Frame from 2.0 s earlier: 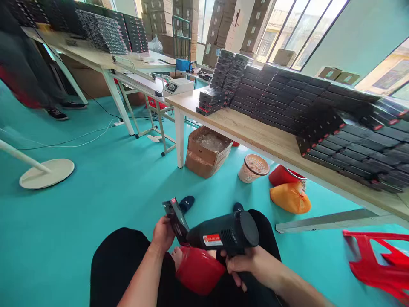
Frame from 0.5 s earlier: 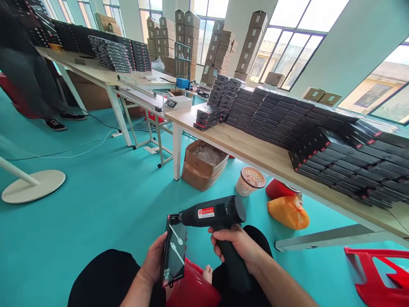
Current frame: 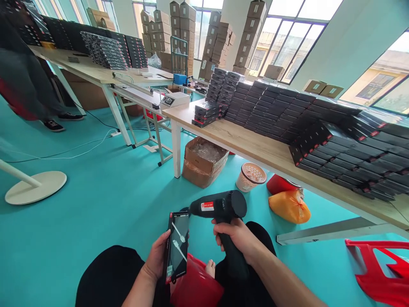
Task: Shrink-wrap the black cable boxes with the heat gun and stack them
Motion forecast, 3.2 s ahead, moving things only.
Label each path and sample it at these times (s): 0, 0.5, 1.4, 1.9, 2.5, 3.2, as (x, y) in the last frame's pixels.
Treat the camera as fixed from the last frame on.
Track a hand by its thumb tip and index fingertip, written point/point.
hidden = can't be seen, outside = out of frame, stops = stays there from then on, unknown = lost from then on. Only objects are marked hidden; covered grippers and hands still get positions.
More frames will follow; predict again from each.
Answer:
black heat gun: (221, 206) (222, 239) (219, 224) (232, 223) (225, 213) (226, 271)
black cable box: (178, 246) (164, 238) (175, 232) (180, 229) (176, 242) (163, 244)
left hand: (174, 230)/(183, 230) (156, 231)/(161, 229) (178, 238)/(176, 227) (177, 235)/(174, 225) (172, 236)/(175, 230) (159, 224)/(170, 222)
right hand: (214, 229)/(213, 226) (219, 271)/(218, 277) (215, 251)/(213, 247) (228, 245)/(225, 244) (225, 236)/(221, 232) outside/(234, 304)

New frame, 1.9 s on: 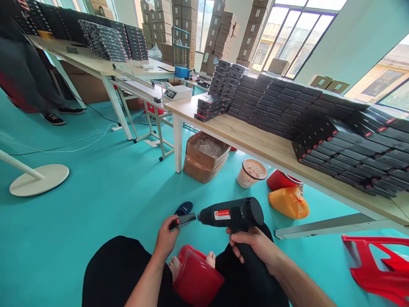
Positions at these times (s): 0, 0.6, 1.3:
black heat gun: (234, 215) (227, 205) (228, 259)
black cable box: (182, 221) (178, 233) (165, 234)
left hand: (179, 226)/(176, 217) (174, 227)/(177, 222) (161, 216)/(172, 214)
right hand: (229, 236)/(226, 235) (227, 227)/(223, 223) (243, 294)/(235, 289)

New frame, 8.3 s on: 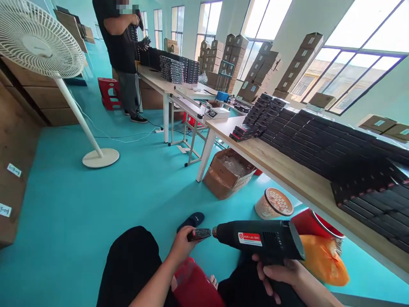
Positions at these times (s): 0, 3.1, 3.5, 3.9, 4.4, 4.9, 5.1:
black heat gun: (263, 239) (209, 245) (216, 260) (245, 243) (228, 238) (257, 238) (243, 234)
black cable box: (199, 235) (180, 248) (179, 243) (183, 241) (182, 243) (185, 247) (184, 249)
left hand: (202, 240)/(199, 236) (178, 220)/(190, 228) (180, 220)/(184, 225) (176, 221)/(189, 224) (177, 224)/(187, 227) (183, 225)/(195, 231) (185, 225)/(197, 235)
right hand: (263, 263)/(254, 259) (220, 273)/(217, 266) (225, 293)/(226, 292) (240, 258)/(232, 258) (226, 273)/(222, 271) (253, 251)/(243, 249) (242, 259)/(234, 255)

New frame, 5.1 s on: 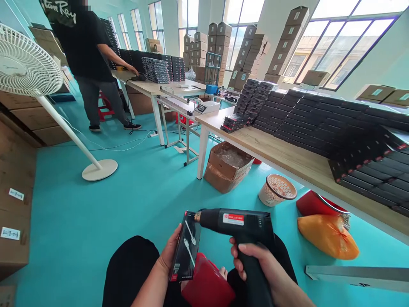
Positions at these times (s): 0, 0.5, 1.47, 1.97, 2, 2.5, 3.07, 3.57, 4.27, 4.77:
black heat gun: (240, 225) (221, 256) (215, 270) (218, 219) (222, 214) (232, 212) (224, 268) (221, 238) (225, 208) (229, 234)
black cable box: (186, 246) (184, 238) (187, 240) (187, 242) (187, 242) (185, 240) stops
left hand: (185, 223)/(198, 232) (180, 221)/(192, 226) (182, 222)/(194, 225) unknown
right hand: (240, 250)/(233, 247) (228, 282)/(231, 284) (228, 303)/(235, 306) (216, 252)/(214, 251) (217, 246)/(215, 243) (229, 241)/(226, 236) (235, 301)/(237, 301) (224, 285)/(228, 295) (220, 231)/(217, 225) (235, 279)/(233, 275)

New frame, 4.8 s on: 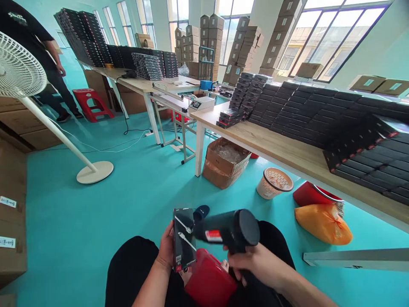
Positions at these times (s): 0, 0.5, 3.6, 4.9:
black heat gun: (228, 230) (226, 259) (223, 243) (221, 225)
black cable box: (184, 239) (183, 242) (174, 230) (186, 239)
left hand: (177, 221)/(189, 221) (178, 222)/(190, 221) (167, 227)/(172, 219) (183, 232)/(185, 228)
right hand: (236, 273)/(233, 270) (242, 288)/(241, 284) (226, 276)/(229, 287) (228, 257)/(224, 251)

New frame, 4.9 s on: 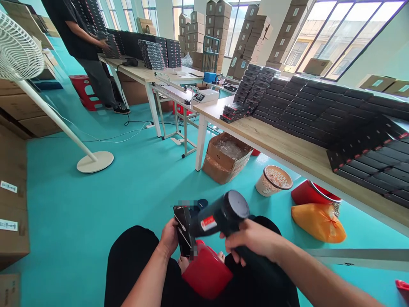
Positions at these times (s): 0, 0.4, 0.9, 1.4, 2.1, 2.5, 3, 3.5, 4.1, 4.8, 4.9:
black heat gun: (220, 217) (233, 250) (248, 226) (228, 215) (233, 220) (237, 217) (216, 235) (222, 209) (233, 218) (209, 218) (218, 205)
black cable box: (185, 229) (181, 226) (190, 217) (186, 220) (185, 218) (190, 218) (178, 229) (182, 238) (187, 236) (182, 247) (183, 238)
left hand: (181, 222)/(183, 219) (175, 220)/(175, 218) (184, 222)/(179, 215) (184, 225)/(187, 217) (182, 223)/(184, 215) (182, 222)/(184, 215) (176, 211)/(187, 212) (181, 211)/(191, 216) (179, 212)/(191, 215) (182, 214)/(191, 217) (182, 213)/(192, 217)
right hand: (227, 248)/(223, 242) (237, 283)/(238, 288) (244, 249)/(236, 249) (224, 242)/(221, 238) (232, 241)/(228, 239) (231, 242)/(227, 240) (226, 274)/(225, 276) (225, 233)/(220, 229) (226, 243)/(222, 240) (214, 249)/(211, 249) (218, 234)/(214, 228)

